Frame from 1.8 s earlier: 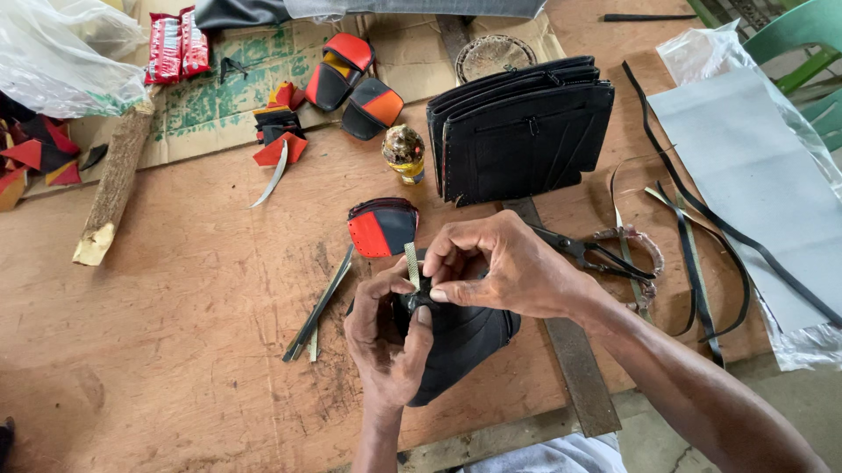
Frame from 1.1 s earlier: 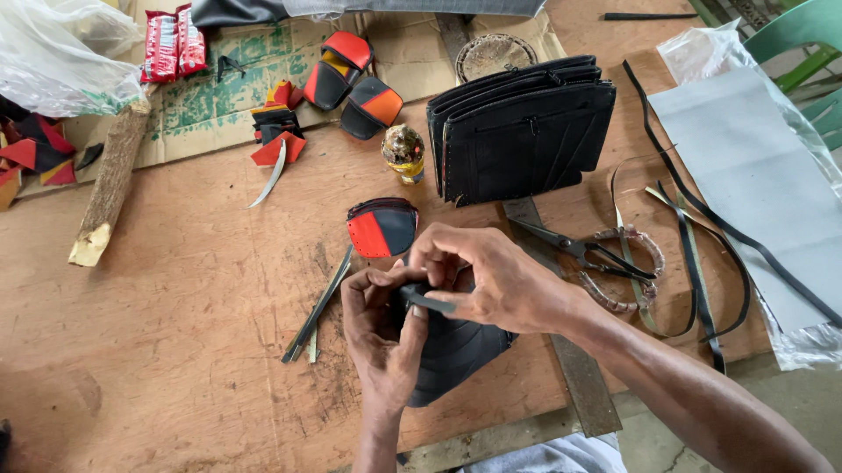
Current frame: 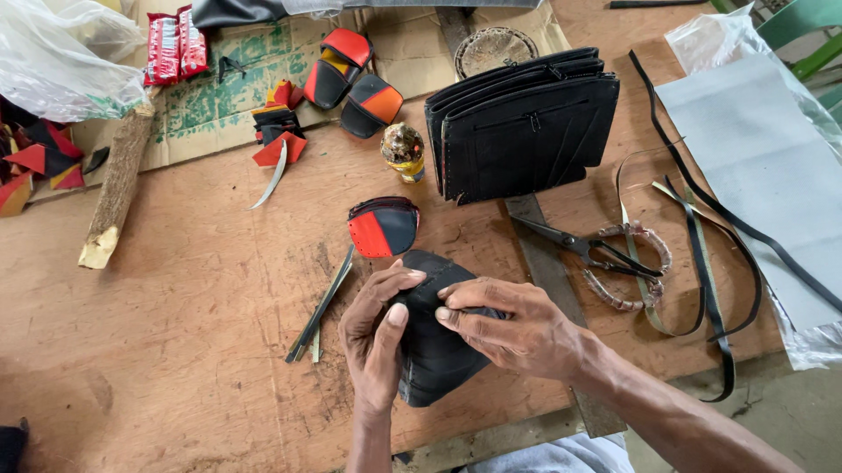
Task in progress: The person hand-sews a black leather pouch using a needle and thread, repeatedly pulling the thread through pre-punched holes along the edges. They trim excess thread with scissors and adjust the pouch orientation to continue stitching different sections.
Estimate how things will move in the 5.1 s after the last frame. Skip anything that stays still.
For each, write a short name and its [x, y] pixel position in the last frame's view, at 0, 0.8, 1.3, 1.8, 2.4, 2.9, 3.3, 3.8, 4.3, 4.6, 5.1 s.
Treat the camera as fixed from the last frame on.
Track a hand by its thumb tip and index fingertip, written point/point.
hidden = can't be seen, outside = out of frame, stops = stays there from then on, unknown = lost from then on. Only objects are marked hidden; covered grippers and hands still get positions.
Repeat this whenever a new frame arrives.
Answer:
black leather pouch: [438, 335] [444, 335] [504, 378] [554, 365] [572, 358] [575, 359] [573, 358] [590, 376] [587, 363] [598, 366] [611, 367]
left hand: [403, 309]/[418, 280] [430, 301]/[424, 280] [452, 364]/[435, 308] [498, 351]/[493, 317] [500, 286]/[507, 260] [548, 321]/[499, 247] [508, 302]/[507, 250] [491, 334]/[523, 279] [476, 323]/[515, 276] [482, 337]/[524, 293] [517, 359]/[541, 304]
right hand: [451, 326]/[443, 319] [455, 336]/[453, 326] [550, 355]/[528, 331] [574, 346]/[540, 332] [567, 341]/[541, 322] [569, 346]/[545, 327] [558, 344]/[545, 315] [591, 359]/[579, 330] [584, 357]/[576, 323] [585, 339]/[582, 304] [590, 337]/[590, 298]

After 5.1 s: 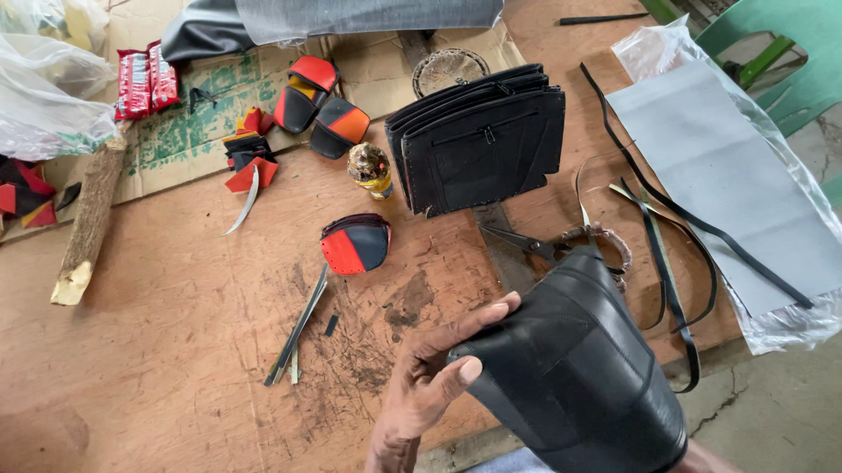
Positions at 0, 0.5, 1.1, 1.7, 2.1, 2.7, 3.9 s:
black leather pouch: [576, 368] [590, 369] [588, 360] [596, 358] [584, 369] [433, 353] [428, 356]
scissors with wrapped handles: [555, 250] [555, 250] [555, 250] [555, 250] [555, 250] [555, 250] [582, 231]
left hand: [478, 365]/[503, 310] [492, 351]/[520, 319] [492, 318]/[501, 280] [456, 301]/[516, 302] [485, 299]/[528, 298] [397, 306]/[397, 285] [430, 343]/[379, 255]
right hand: [561, 340]/[560, 303] [568, 344]/[570, 305] [558, 354]/[564, 310] [576, 351]/[579, 313] [576, 354]/[576, 319] [544, 352]/[536, 350] [572, 256]/[597, 243]

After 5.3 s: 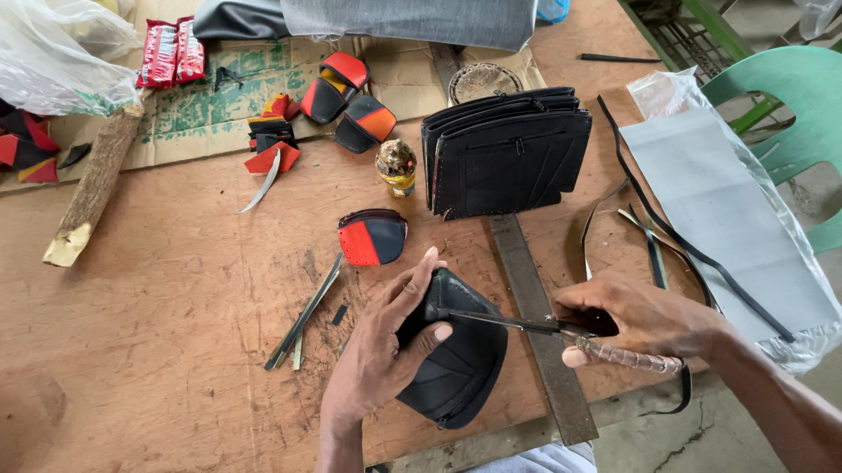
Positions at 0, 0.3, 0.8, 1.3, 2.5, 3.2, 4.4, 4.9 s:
black leather pouch: [454, 352] [453, 348] [452, 319] [462, 324] [523, 360] [528, 357] [528, 379] [465, 341]
scissors with wrapped handles: [566, 330] [575, 322] [577, 245] stops
left hand: [453, 331]/[429, 247] [448, 329]/[425, 249] [463, 317]/[423, 254] [491, 352]/[428, 270] [440, 304]/[467, 260] [429, 301]/[472, 258] [512, 344]/[495, 290] [423, 303]/[411, 291]
right hand: [573, 364]/[600, 338] [579, 355]/[598, 333] [573, 264]/[586, 234] [507, 302]/[506, 298] [528, 347]/[508, 345] [535, 331]/[512, 324] [532, 335]/[502, 321] [546, 328]/[522, 294]

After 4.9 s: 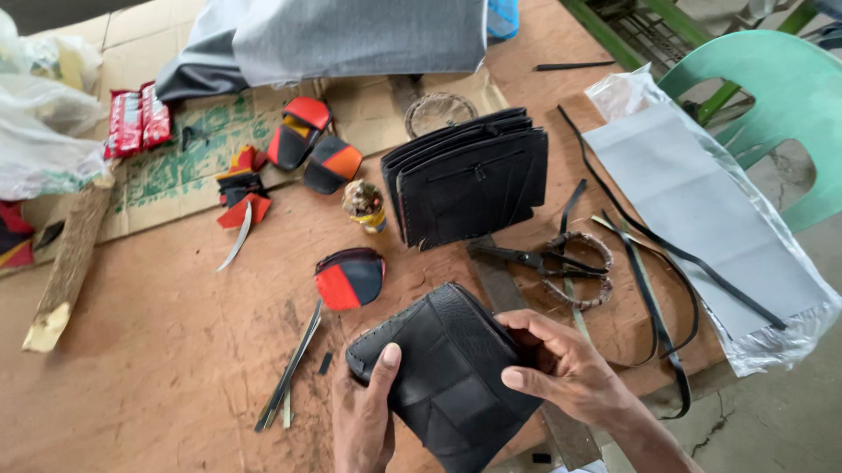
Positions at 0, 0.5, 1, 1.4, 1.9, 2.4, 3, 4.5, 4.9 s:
black leather pouch: [447, 374] [415, 337] stops
long black leather strip: [651, 236] [651, 236] [653, 256] [673, 238] [677, 235] [689, 237] [661, 253] [690, 296] [651, 300]
left hand: [391, 348]/[382, 333] [551, 331]/[539, 294] [712, 343]/[717, 309] [748, 332]/[769, 302] [670, 285]/[669, 273] [659, 274]/[655, 275] [672, 287]/[679, 268] [589, 327]/[549, 290] [596, 329]/[590, 325]
right hand: [514, 360]/[492, 324] [572, 348]/[564, 315] [741, 326]/[762, 308] [724, 311]/[730, 295] [688, 292]/[697, 269] [680, 290]/[695, 267] [663, 298]/[643, 284] [838, 279]/[824, 264] [619, 334]/[657, 294]

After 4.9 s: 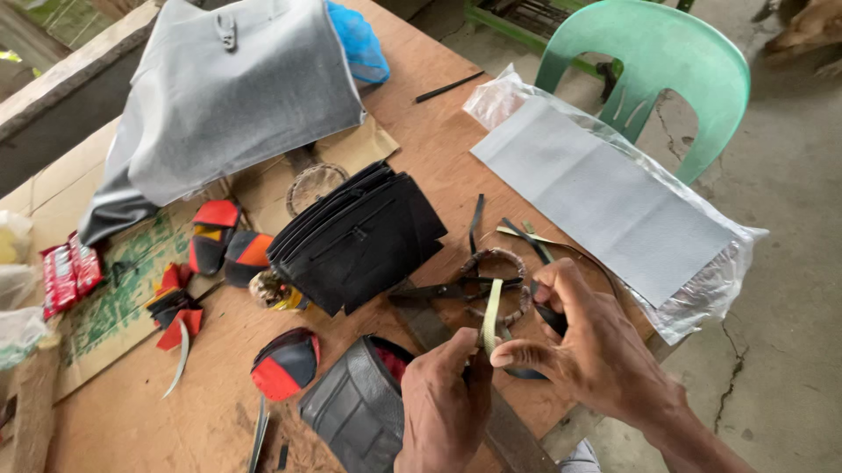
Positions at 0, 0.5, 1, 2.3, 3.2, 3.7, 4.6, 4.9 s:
black leather pouch: [358, 405] [358, 405] [358, 405] [358, 405] [417, 394] [400, 359] [416, 357] [404, 376]
long black leather strip: [539, 302] [519, 304] [580, 196] [614, 167] stops
black leather strip with pale backing: [492, 328] [448, 371] [332, 345] [493, 310] [473, 317] [440, 325] [435, 407] [417, 452]
left hand: [489, 349]/[483, 347] [441, 380]/[444, 363] [393, 386]/[393, 364] [455, 303]/[476, 310] [390, 356]/[346, 319] [336, 398]/[330, 360] [380, 433]/[347, 378] [390, 451]/[375, 419]
right hand: [507, 350]/[542, 295] [511, 337]/[520, 313] [596, 180]/[602, 181] [557, 257]/[560, 255] [519, 317]/[487, 322] [442, 329]/[431, 329] [434, 413]/[431, 413] [419, 464]/[419, 445]

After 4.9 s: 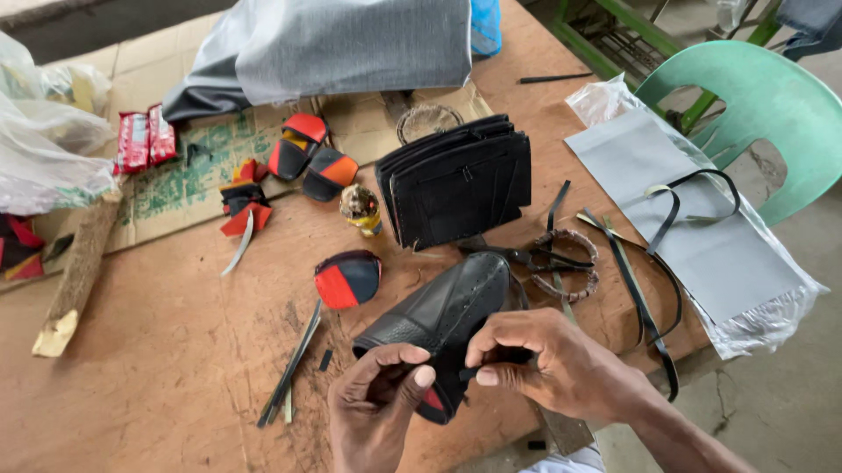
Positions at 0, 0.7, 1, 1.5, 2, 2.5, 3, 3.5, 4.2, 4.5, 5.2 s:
black leather pouch: [437, 322] [406, 342] [397, 347] [404, 347] [417, 344] [406, 357] [396, 356] [403, 350] [404, 345] [404, 345] [403, 366]
black leather strip with pale backing: [476, 371] [466, 376] [460, 381] [464, 380] [477, 388] [489, 351] [473, 341] [477, 331] [474, 325] stops
left hand: [435, 372]/[424, 341] [448, 390]/[428, 326] [448, 387]/[429, 326] [451, 387]/[434, 329] [464, 396]/[451, 354] [439, 397]/[426, 367] [431, 395]/[414, 367] [445, 380]/[408, 359] [444, 370]/[410, 360] [444, 371]/[409, 363] [460, 344]/[422, 287]
right hand: [477, 381]/[479, 366] [466, 377]/[479, 363] [453, 387]/[473, 371] [463, 384]/[472, 376] [474, 406]/[470, 373] [503, 367]/[512, 340] [480, 342]/[497, 327] [480, 336]/[503, 319] [481, 323]/[502, 306] [482, 322]/[501, 307] [464, 340]/[479, 319]

